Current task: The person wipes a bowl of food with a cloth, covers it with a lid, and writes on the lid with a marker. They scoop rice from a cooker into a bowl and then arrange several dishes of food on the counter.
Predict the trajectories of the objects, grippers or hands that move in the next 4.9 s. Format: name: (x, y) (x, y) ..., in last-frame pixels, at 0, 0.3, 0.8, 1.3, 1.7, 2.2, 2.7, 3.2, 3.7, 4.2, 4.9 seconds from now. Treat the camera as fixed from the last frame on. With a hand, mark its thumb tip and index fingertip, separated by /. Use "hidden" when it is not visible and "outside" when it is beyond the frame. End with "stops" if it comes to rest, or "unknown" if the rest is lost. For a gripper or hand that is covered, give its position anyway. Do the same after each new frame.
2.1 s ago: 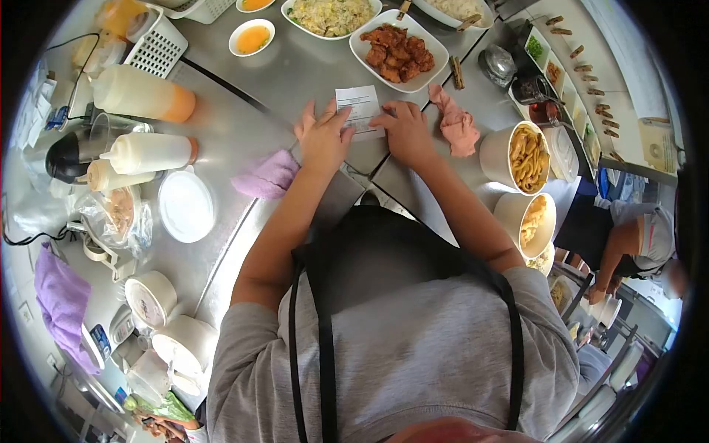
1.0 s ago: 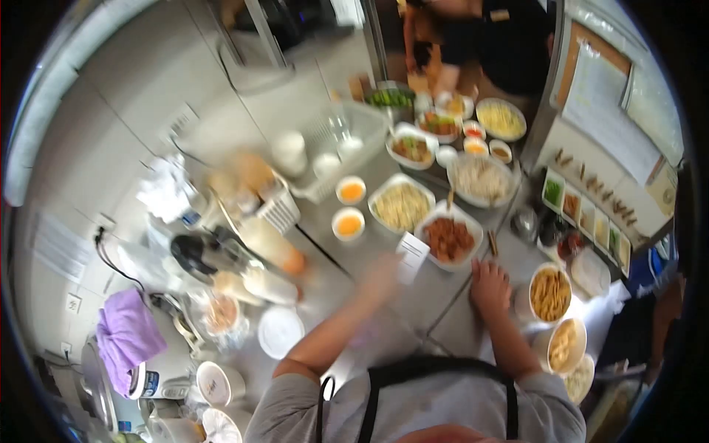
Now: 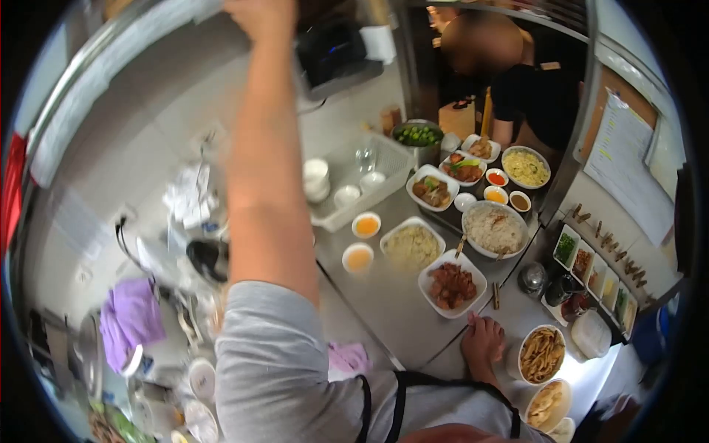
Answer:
paper bowl of noodles: (539, 356) (539, 356) (539, 356) (539, 356) (539, 356) (539, 356) (539, 356) (540, 354) (477, 380) (287, 420) (259, 421)
small purple cloth: (347, 359) (347, 359) (347, 359) (347, 359) (347, 359) (347, 359) (347, 359) (347, 359) (347, 359) (347, 359) (320, 404)
left hand: outside (346, 209)/(346, 201) (295, 364)/(296, 364) (212, 437)/(210, 432) (221, 412)/(199, 400) (220, 407)/(197, 393) (397, 429)/(391, 404) (524, 367)/(525, 360) (456, 402)/(465, 386) (288, 434)/(291, 422) (235, 409)/(240, 399)
right hand: (477, 328)/(478, 319) (466, 328)/(470, 321) (466, 330)/(469, 328) (465, 332)/(471, 324) (377, 420)/(379, 414) outside outside outside outside (389, 371)/(388, 362) (323, 402)/(320, 396)

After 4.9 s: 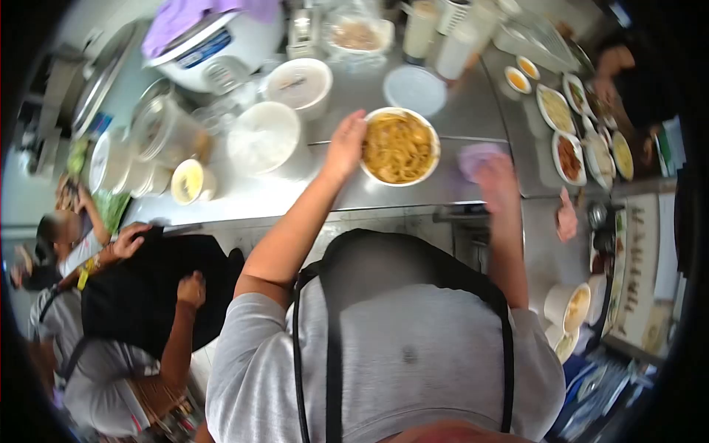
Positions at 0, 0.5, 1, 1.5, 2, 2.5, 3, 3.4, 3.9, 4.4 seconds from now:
paper bowl of noodles: (399, 147) (400, 147) (401, 147) (410, 153) (406, 153) (404, 158) (404, 160) (404, 161) (415, 154) (415, 154)
small purple cloth: (481, 162) (461, 156) (451, 171) (461, 168) (459, 169) (458, 172) (458, 176) (456, 176) (497, 141) (521, 147)
left hand: (362, 120)/(364, 114) (363, 124)/(369, 115) (362, 129)/(362, 118) (434, 123)/(433, 122) (417, 113)/(416, 113) (423, 116)/(422, 115) (409, 117)/(407, 116) (420, 121)/(418, 121) (494, 137)/(489, 131) (519, 141)/(511, 137)
right hand: (492, 159)/(490, 152) (469, 133)/(466, 131) (457, 160)/(453, 157) (450, 132)/(445, 126) (452, 139)/(444, 137) (454, 142)/(445, 140) (460, 159)/(452, 156) (448, 148)/(440, 144) (532, 124)/(527, 115) (556, 128)/(552, 117)

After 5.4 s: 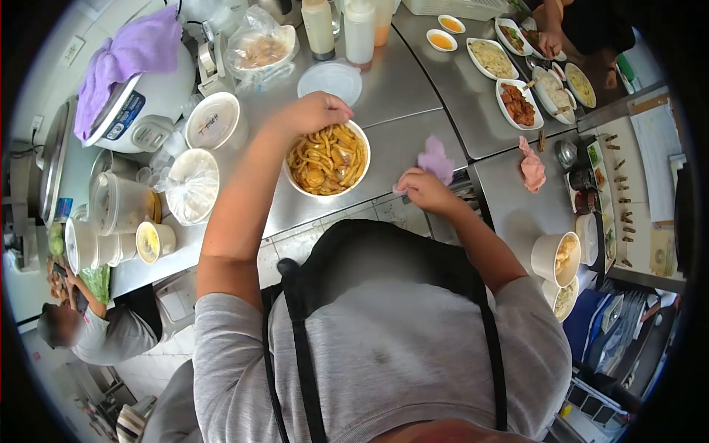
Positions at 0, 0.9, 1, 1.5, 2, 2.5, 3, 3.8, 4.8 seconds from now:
paper bowl of noodles: (327, 157) (330, 157) (333, 156) (336, 158) (332, 152) (332, 150) (310, 141) stops
small purple cloth: (432, 164) (382, 170) (392, 174) (382, 162) (385, 171) (377, 184) (417, 130) (425, 112) (425, 112)
left hand: (344, 116)/(348, 116) (313, 115)/(314, 115) (308, 118)/(309, 117) (348, 115)/(348, 115) (317, 109)/(317, 113) (291, 121)/(292, 124) (261, 140)/(268, 141) (266, 195)/(271, 193) (273, 94)/(289, 108)
right hand: (405, 183)/(398, 181) (383, 164)/(370, 159) (395, 155)/(384, 148) (386, 155)/(373, 151) (383, 144)/(373, 139) (377, 168)/(370, 158) (426, 93)/(425, 81) (353, 82)/(358, 83) (339, 75)/(342, 74)

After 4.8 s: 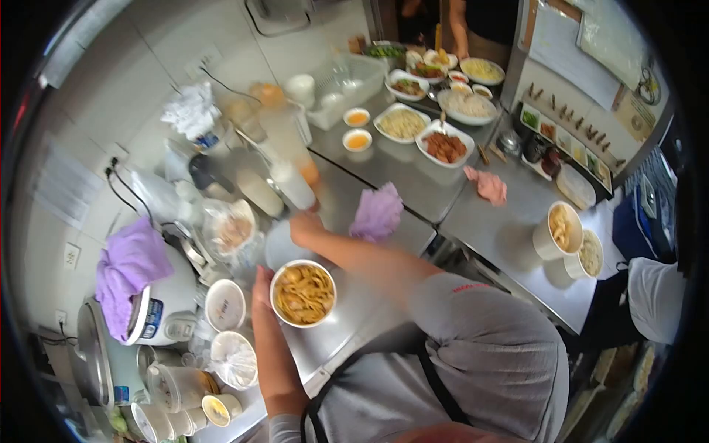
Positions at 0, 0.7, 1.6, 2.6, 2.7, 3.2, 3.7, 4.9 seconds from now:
paper bowl of noodles: (302, 293) (303, 294) (301, 294) (313, 297) (316, 297) (317, 297) (313, 292) (313, 292)
clear round plastic lid: (288, 244) (295, 278) (302, 296) stops
left hand: (259, 266)/(278, 268) (256, 314)/(268, 296) (276, 301)/(266, 293) (273, 288)/(277, 286) (277, 289)/(282, 287) (278, 288)/(283, 282) (254, 326)/(260, 317) (203, 288)/(206, 286)
right hand: (297, 229)/(299, 225) (322, 277)/(324, 275) (299, 280)/(291, 262) (290, 269)/(295, 268) (292, 270)/(297, 269) (287, 272)/(289, 271) (314, 224)/(310, 218) (202, 260)/(218, 257)

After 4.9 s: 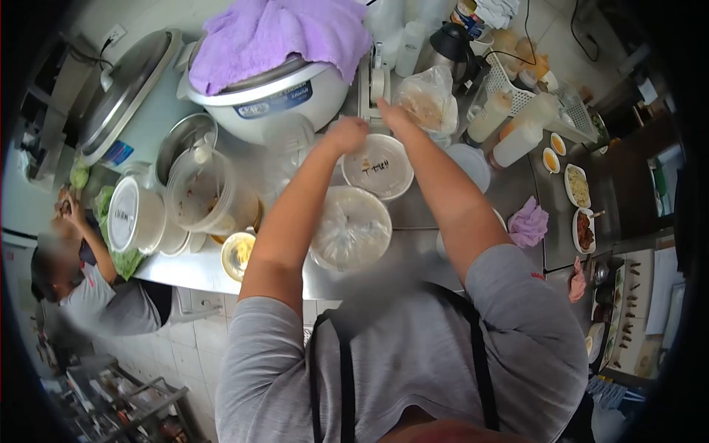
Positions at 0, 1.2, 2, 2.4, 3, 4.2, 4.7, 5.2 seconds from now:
white marker pen: hidden hidden hidden hidden hidden hidden (545, 225) (526, 232)
left hand: (369, 127)/(368, 127) (385, 122)/(378, 118) (443, 208)/(442, 213) (436, 209)/(429, 198) (432, 77)/(418, 73) (552, 210)/(556, 188) (530, 283)/(517, 284) (460, 229)/(450, 233)
right hand: (379, 100)/(388, 112) (414, 231)/(417, 237) (492, 265)/(486, 272) (510, 269)/(518, 253) (493, 228)/(512, 204) (489, 207)/(497, 191) (526, 245)/(519, 255) (511, 227)/(509, 228)

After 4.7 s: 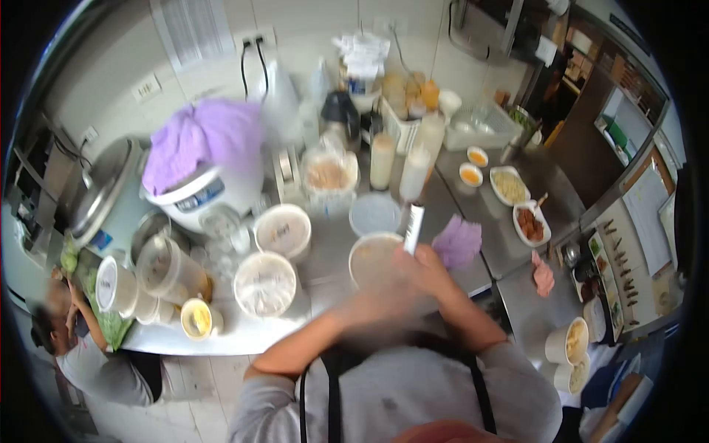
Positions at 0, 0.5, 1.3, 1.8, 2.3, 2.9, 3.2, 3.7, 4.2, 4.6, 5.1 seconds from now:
white marker pen: (412, 233) (413, 247) (401, 251) (401, 248) (406, 246) (417, 241) (415, 242) (418, 242) (428, 237) (430, 237) (433, 236)
left hand: (414, 290)/(407, 295) (353, 264)/(348, 271) (360, 266)/(355, 272) stops
right hand: (395, 257)/(395, 268) (395, 247)/(395, 249) (376, 253)/(385, 256) (378, 250)/(387, 255) (383, 250)/(393, 255) (393, 244)/(401, 251) (392, 245)/(401, 252) (396, 247)/(405, 253) (405, 241)/(414, 246) (409, 241)/(417, 247) (413, 240)/(421, 246)

